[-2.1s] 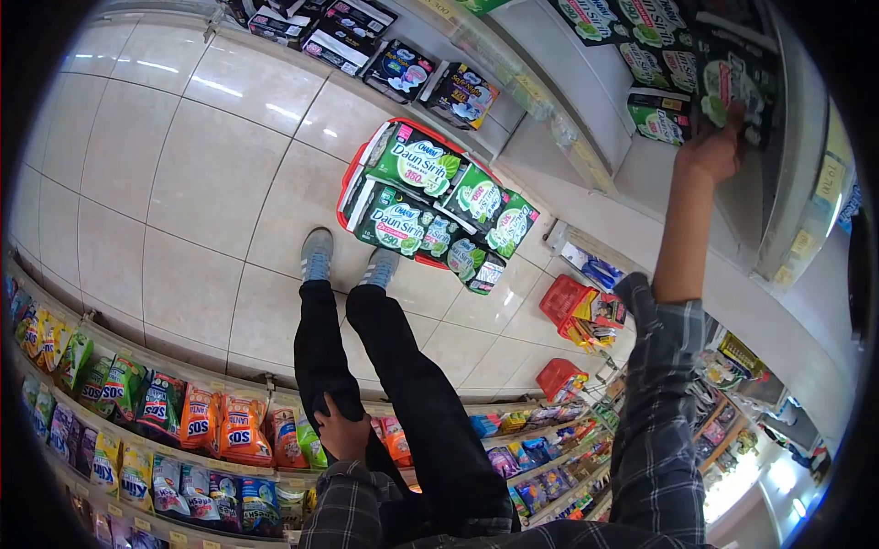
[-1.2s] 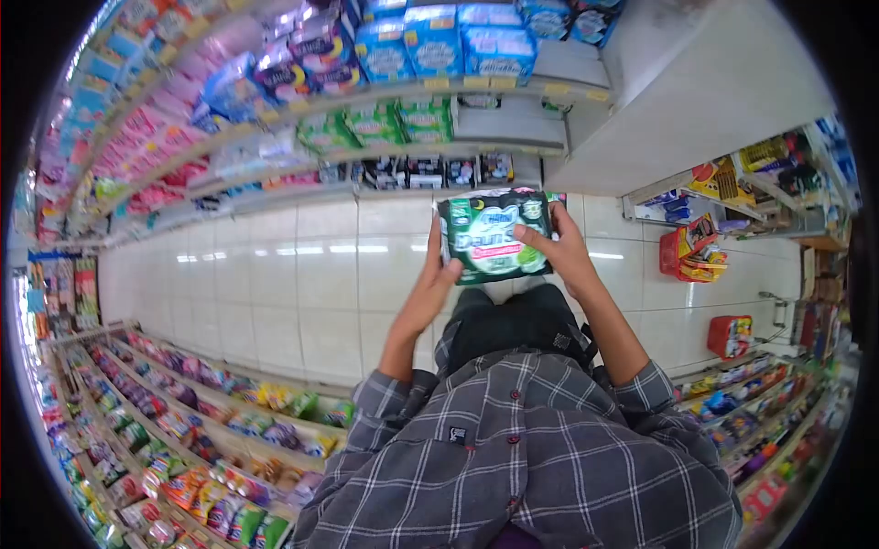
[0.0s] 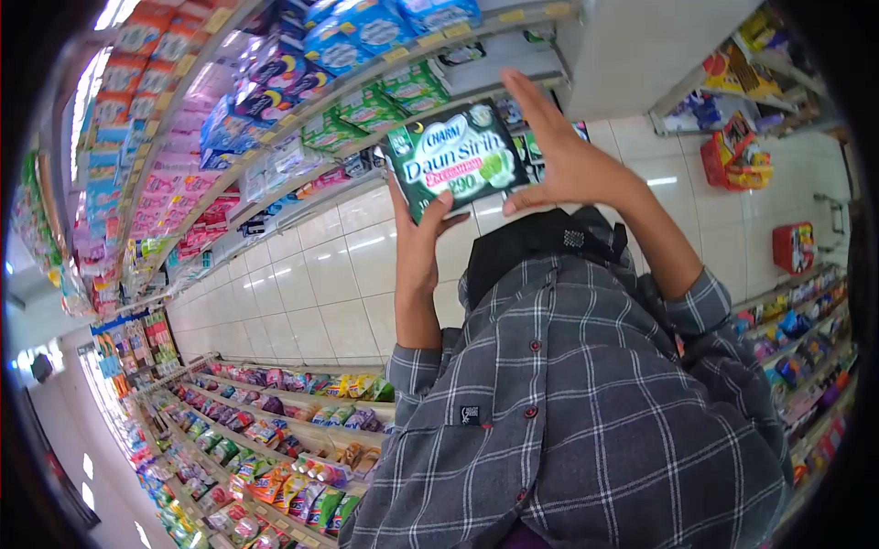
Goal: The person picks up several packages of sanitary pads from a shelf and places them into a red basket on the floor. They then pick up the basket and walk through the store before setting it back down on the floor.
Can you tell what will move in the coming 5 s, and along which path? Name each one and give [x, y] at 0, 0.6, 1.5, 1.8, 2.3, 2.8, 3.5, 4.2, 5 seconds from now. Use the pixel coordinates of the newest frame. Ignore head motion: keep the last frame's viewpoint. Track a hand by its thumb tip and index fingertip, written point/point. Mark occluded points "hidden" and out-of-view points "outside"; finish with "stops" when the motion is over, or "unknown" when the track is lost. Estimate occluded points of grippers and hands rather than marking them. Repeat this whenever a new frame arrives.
dark green Charm 290 pad pack: [455, 161] [573, 167] [550, 180] stops
left hand: [443, 193]/[413, 161] [531, 210]/[526, 216] [518, 191]/[495, 187] [520, 192]/[495, 187] [520, 188]/[494, 187] [552, 191]/[541, 171] [528, 184]/[513, 167] [508, 230]/[505, 233] [505, 278]/[508, 281]
right hand: [509, 212]/[509, 76] [589, 184]/[574, 135] [559, 191]/[543, 168] [554, 190]/[544, 163] [574, 174]/[588, 164] [577, 172]/[588, 165] [579, 172]/[598, 171] [551, 140]/[557, 148] [450, 40]/[436, 23]

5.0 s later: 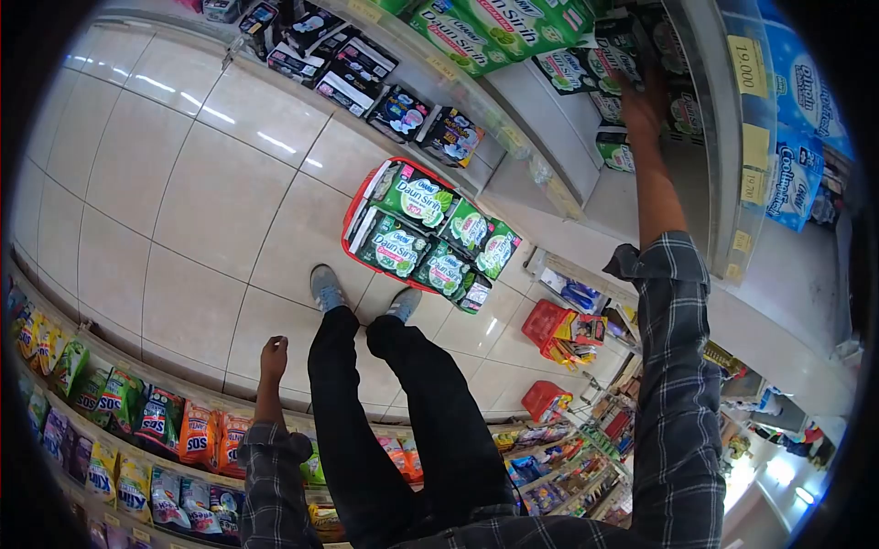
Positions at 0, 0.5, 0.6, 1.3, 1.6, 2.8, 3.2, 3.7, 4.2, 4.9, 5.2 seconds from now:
dark green Charm 290 pad pack: [618, 58] [552, 236] [479, 307] [597, 463] [673, 446] [617, 539] [639, 534] [561, 498] [416, 406] [397, 255] [402, 257]
left hand: [282, 337]/[282, 337] [337, 330]/[328, 311] [376, 352]/[357, 311] [597, 524]/[586, 494] outside outside outside outside/[544, 472] [403, 429]/[362, 396] [402, 446]/[356, 428] [404, 440]/[357, 421]
right hand: [614, 67]/[644, 47] [550, 267]/[553, 260] [490, 335]/[491, 323] [624, 494]/[629, 451] [683, 481]/[686, 451] outside/[678, 507] outside/[684, 496] outside/[669, 522] [445, 455]/[450, 390] [401, 288]/[407, 241] [403, 293]/[429, 238]

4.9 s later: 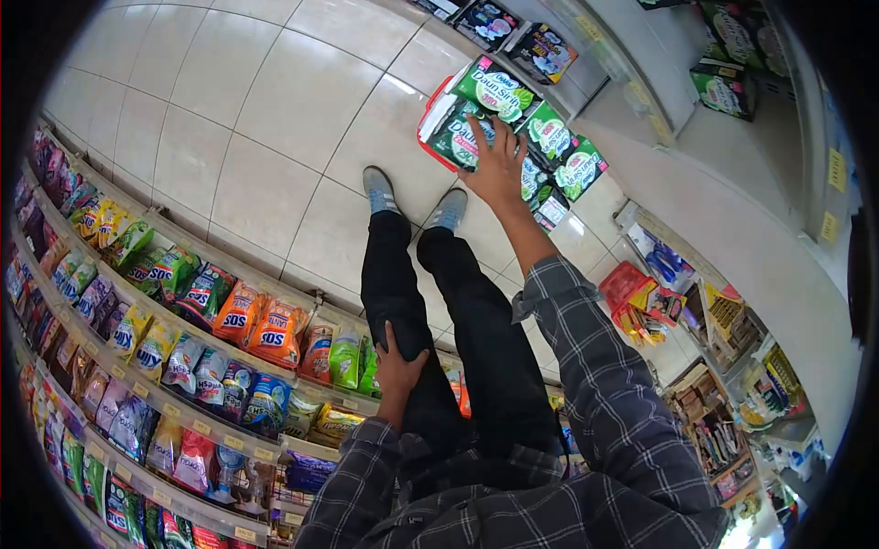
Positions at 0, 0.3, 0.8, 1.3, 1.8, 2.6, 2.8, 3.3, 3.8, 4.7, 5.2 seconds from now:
dark green Charm 290 pad pack: hidden outside outside outside outside [683, 54] [656, 231] [654, 471] [622, 501] [709, 541] [700, 399]
left hand: [428, 354]/[385, 320] [432, 347]/[388, 313] [429, 334]/[388, 302] [438, 333]/[395, 305] [437, 335]/[396, 305] [424, 337]/[387, 309] [425, 332]/[392, 290] outside/[770, 514] outside unknown
right hand: [462, 170]/[471, 117] [458, 168]/[492, 113] outside outside [632, 1]/outside [679, 82]/[725, 67] [684, 294]/[732, 261] [735, 544]/[789, 476] unknown

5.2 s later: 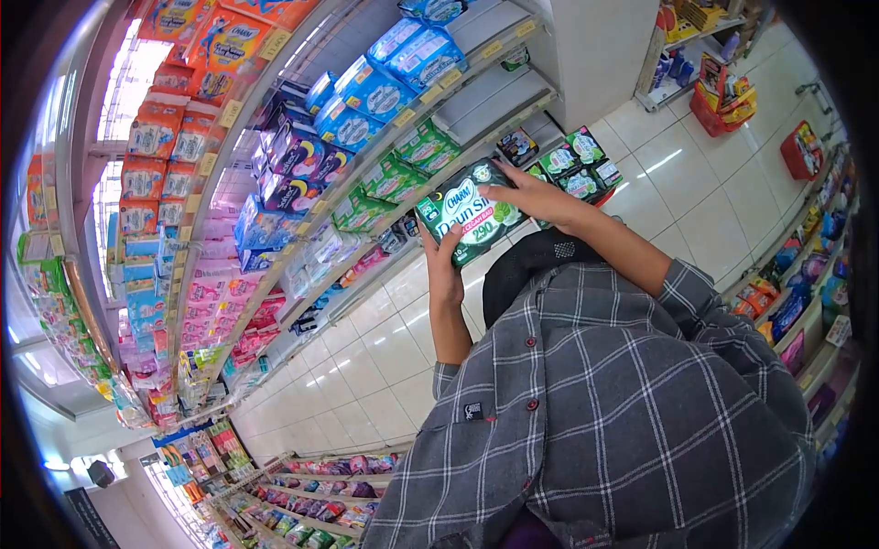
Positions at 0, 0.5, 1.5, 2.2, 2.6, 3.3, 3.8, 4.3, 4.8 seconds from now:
dark green Charm 290 pad pack: [472, 210] [461, 223] [514, 174] [527, 184] stops
left hand: [457, 226]/[432, 204] [451, 227]/[427, 209] [626, 289]/[598, 310] [637, 291]/[612, 315] [635, 294]/[610, 317] [622, 312]/[597, 329] [614, 317]/[591, 331] [623, 298]/[607, 318] [636, 288]/[621, 310]
right hand: [481, 190]/[494, 161] [490, 251]/[445, 180] [527, 181]/[498, 168] [534, 193]/[510, 182] [519, 185]/[508, 177] [612, 205]/[615, 207] [567, 176]/[572, 180] [472, 47]/[458, 30] [496, 13]/outside

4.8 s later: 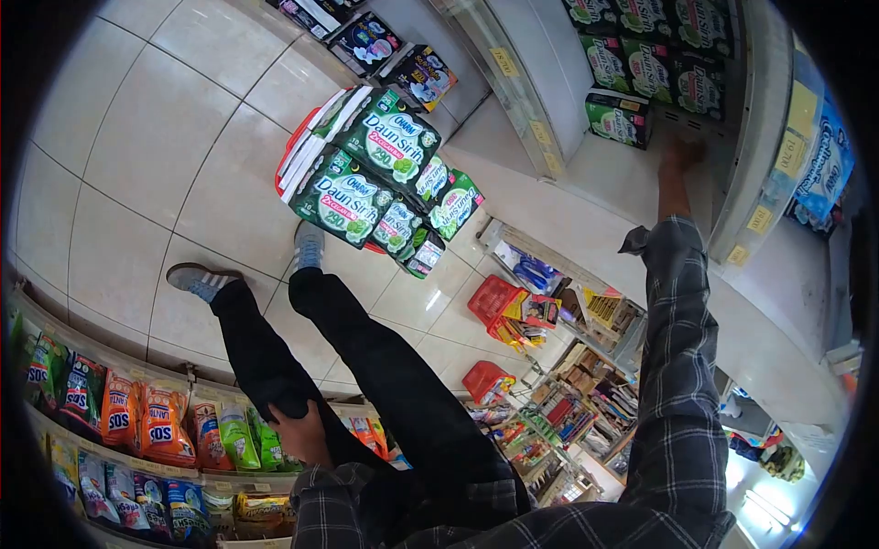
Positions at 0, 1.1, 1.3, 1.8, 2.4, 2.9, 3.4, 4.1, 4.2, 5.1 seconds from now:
dark green pad pack with white label: hidden [629, 109] [625, 106] [688, 87] [682, 105] [636, 101] [582, 67] [570, 6] [572, 6] hidden
green Charm 350 pad pack: [698, 86] [698, 86] [698, 86] [698, 86] [698, 86] [698, 86] [698, 86] [698, 86] [698, 86] [665, 110]
right hand: [665, 125]/[691, 125] [622, 141]/[629, 105] [651, 139]/[631, 104] [719, 103]/[695, 80] [705, 138]/[677, 91] [657, 109]/[638, 93] [617, 69]/[572, 64] [528, 9]/outside [542, 13]/outside [679, 127]/[697, 123]

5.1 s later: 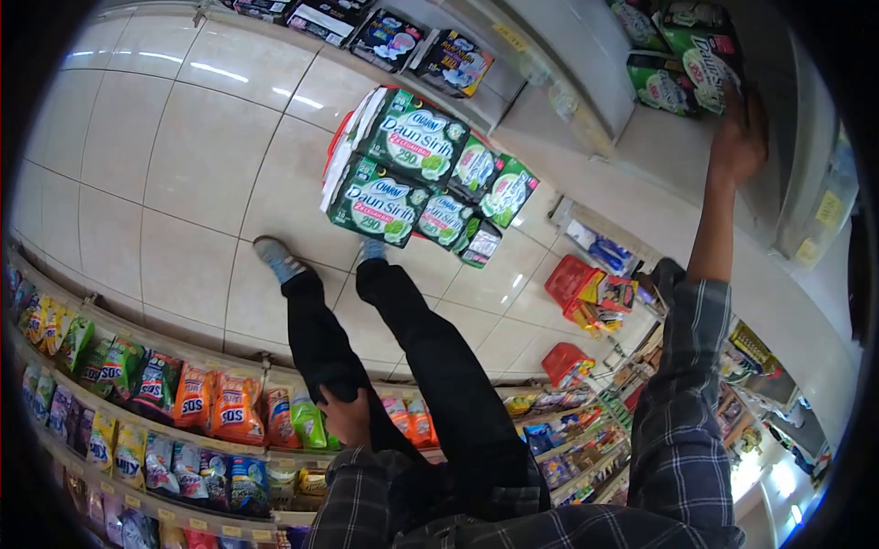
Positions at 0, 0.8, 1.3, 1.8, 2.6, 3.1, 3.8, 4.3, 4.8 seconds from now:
green Charm 350 pad pack: [707, 66] [543, 205] [542, 219] [520, 185] [489, 177] [497, 180] stops
green Charm 350 pad pack: [661, 84] [661, 84] [661, 84] [661, 84] [661, 84] [661, 84] [668, 89] [544, 261] [509, 274]
left hand: [359, 393]/[317, 386] [333, 388]/[292, 368] [336, 383]/[294, 362] [333, 378]/[292, 353] [333, 380]/[291, 357] [328, 379]/[286, 357] [330, 380]/[289, 360] stops
right hand: [728, 86]/[748, 80] [583, 220]/[586, 205] [576, 216]/[572, 208] [548, 174]/[544, 166] [496, 169]/[522, 147] [620, 108]/[626, 123] [666, 104]/[710, 95] [576, 294]/[557, 274] [537, 292]/[536, 281]

